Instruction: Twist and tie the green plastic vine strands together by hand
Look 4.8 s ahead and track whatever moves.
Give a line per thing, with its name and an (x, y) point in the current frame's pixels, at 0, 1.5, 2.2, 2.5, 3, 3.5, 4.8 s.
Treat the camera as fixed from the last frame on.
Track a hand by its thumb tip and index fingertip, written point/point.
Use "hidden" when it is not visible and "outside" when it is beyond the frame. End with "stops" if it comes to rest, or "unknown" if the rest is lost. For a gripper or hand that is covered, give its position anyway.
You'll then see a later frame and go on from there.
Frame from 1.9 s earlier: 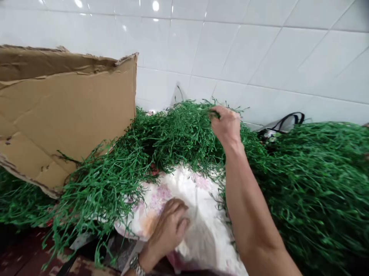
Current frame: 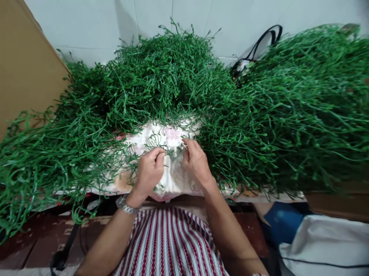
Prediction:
green plastic vine sprig: (161, 152) (149, 190) (145, 185) (146, 188) (148, 191) (151, 194) (141, 190)
left hand: (164, 153)/(168, 156) (147, 188)/(153, 183) (140, 180)/(143, 181) (146, 187)/(152, 186) (148, 189)/(153, 193) (143, 193)/(143, 204) (144, 177)/(146, 175)
right hand: (186, 151)/(181, 140) (153, 188)/(158, 188) (155, 183)/(151, 179) (153, 185)/(152, 183) (151, 192)/(143, 180) (153, 191)/(158, 191) (144, 191)/(140, 172)

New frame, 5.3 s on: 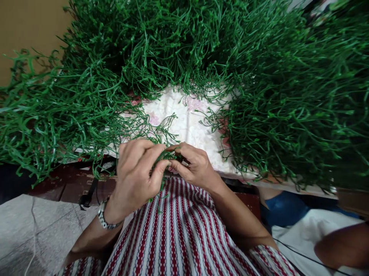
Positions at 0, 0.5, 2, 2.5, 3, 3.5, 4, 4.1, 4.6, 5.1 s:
green plastic vine sprig: (164, 163) (160, 169) (161, 160) (163, 163) (162, 172) (165, 164) (166, 162) (166, 163) (161, 160) (165, 161)
small bundle of green plastic strands: hidden hidden hidden hidden hidden hidden hidden hidden (198, 143) (179, 154)
left hand: (164, 160)/(167, 147) (166, 152)/(163, 153) (165, 143)/(163, 138) (168, 154)/(164, 158) (165, 168)/(159, 172) (171, 152)/(166, 157) (168, 157)/(165, 164) (170, 160)/(162, 166) (166, 157)/(157, 163) (172, 146)/(167, 148)
right hand: (169, 161)/(167, 154) (164, 163)/(161, 147) (166, 151)/(172, 160) (170, 156)/(166, 149) (174, 164)/(173, 167) (170, 157)/(168, 151) (171, 160)/(172, 162) (171, 164)/(172, 165) (191, 142)/(189, 146) (167, 155)/(170, 157)

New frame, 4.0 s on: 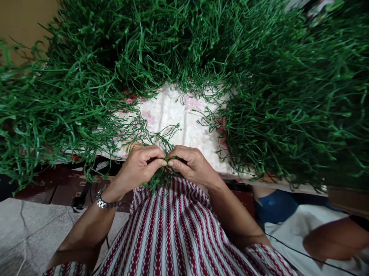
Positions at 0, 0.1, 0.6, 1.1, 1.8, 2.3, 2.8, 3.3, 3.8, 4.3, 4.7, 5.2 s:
green plastic vine sprig: (163, 164) (162, 165) (157, 162) (161, 163) (158, 162) (159, 161) (160, 162) (161, 161) (167, 158) (167, 157) (165, 156) (173, 143)
small bundle of green plastic strands: hidden hidden (196, 144) (177, 156) (174, 156) (174, 158) (174, 157) (173, 163) (188, 148) (196, 152) (207, 150) (231, 145)
left hand: (165, 159)/(161, 166) (166, 161)/(159, 169) (162, 159)/(153, 166) (169, 148)/(164, 150) (164, 143)/(159, 149) (162, 142)/(157, 146) (167, 142)/(163, 147) (159, 120)/(155, 129) (166, 126)/(160, 134) (159, 126)/(154, 131) (161, 126)/(156, 131) (171, 100)/(164, 109)
right hand: (168, 162)/(169, 164) (168, 166)/(168, 167) (188, 143)/(187, 147) (164, 156)/(166, 159) (161, 158)/(163, 158) (163, 157)/(165, 160) (164, 156)/(169, 161) (169, 155)/(168, 163) (183, 139)/(180, 147) (188, 144)/(183, 146) (210, 131)/(204, 138) (225, 125)/(230, 135)

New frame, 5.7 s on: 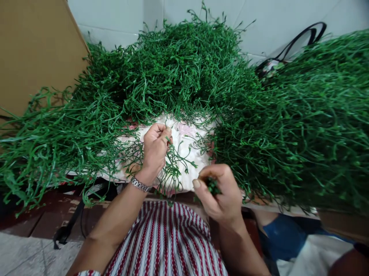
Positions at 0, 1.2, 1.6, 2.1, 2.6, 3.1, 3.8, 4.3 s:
green plastic vine sprig: (175, 163) (175, 169) (177, 172) (176, 170) (174, 174) (176, 175) (175, 179) (177, 193)
small bundle of green plastic strands: (212, 186) (199, 178) (193, 176) (190, 177) (188, 183) (188, 183) (187, 186) (186, 191)
left hand: (173, 126)/(169, 131) (174, 165)/(173, 166) (174, 168)/(172, 170) (173, 170)/(172, 174) (176, 174)/(171, 179) (176, 176)/(170, 181) (175, 175)/(168, 185) (168, 191)/(162, 201)
right hand: (196, 179)/(201, 177) (190, 173)/(187, 164) (180, 175)/(178, 164) (177, 176)/(176, 174) (178, 179)/(174, 175) (180, 176)/(176, 175) (180, 177)/(175, 173) (190, 196)/(191, 203)

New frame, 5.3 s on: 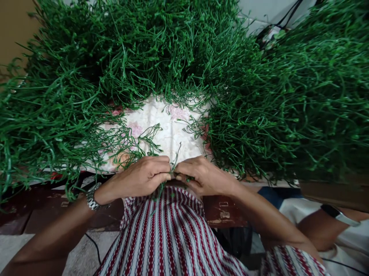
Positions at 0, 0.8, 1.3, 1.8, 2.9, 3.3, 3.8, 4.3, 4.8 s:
green plastic vine sprig: (171, 174) (169, 181) (168, 186) (158, 157) (154, 152) (155, 155) (156, 154) (160, 156) (145, 149)
small bundle of green plastic strands: (186, 178) (182, 178) (179, 185) (190, 156) (172, 158) (171, 169) (176, 157) (173, 168) (189, 155)
left hand: (170, 173)/(163, 183) (162, 177)/(156, 186) (158, 180)/(154, 192) (161, 151)/(158, 158) (156, 147)/(150, 150) (159, 144)/(149, 150) (162, 140)/(154, 147) (170, 144)/(160, 151) (150, 133)/(141, 141)
right hand: (182, 176)/(180, 179) (172, 183)/(179, 186) (180, 183)/(180, 187) (187, 145)/(181, 154) (157, 158)/(163, 162) (161, 165)/(161, 169) (164, 155)/(165, 156) (168, 167)/(164, 170) (187, 156)/(182, 158)

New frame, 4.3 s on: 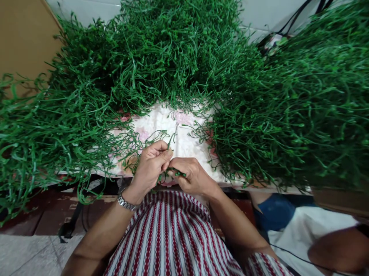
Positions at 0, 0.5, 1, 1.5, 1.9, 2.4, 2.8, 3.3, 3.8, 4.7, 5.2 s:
green plastic vine sprig: (166, 161) (153, 155) (158, 154) (161, 154) (161, 152) (158, 157) (162, 153) (165, 157) (164, 159) (182, 152) (175, 160)
small bundle of green plastic strands: (179, 173) (194, 161) (212, 153) hidden hidden hidden hidden hidden hidden hidden hidden
left hand: (177, 150)/(167, 157) (158, 140)/(149, 147) (161, 148)/(156, 155) (165, 152)/(160, 157) (163, 152)/(157, 157) (156, 139)/(151, 144) (163, 134)/(167, 136) (157, 155)/(162, 150) (162, 153)/(160, 149) (168, 165)/(182, 160) (175, 165)/(174, 165)
right hand: (174, 172)/(170, 175) (193, 161)/(188, 163) (205, 153)/(203, 157) (295, 92)/(312, 71) (309, 112)/(327, 60) (207, 159)/(197, 153) (168, 155)/(166, 155) (177, 163)/(173, 160) (164, 184)/(154, 187) (196, 151)/(190, 146) (183, 160)/(177, 160)

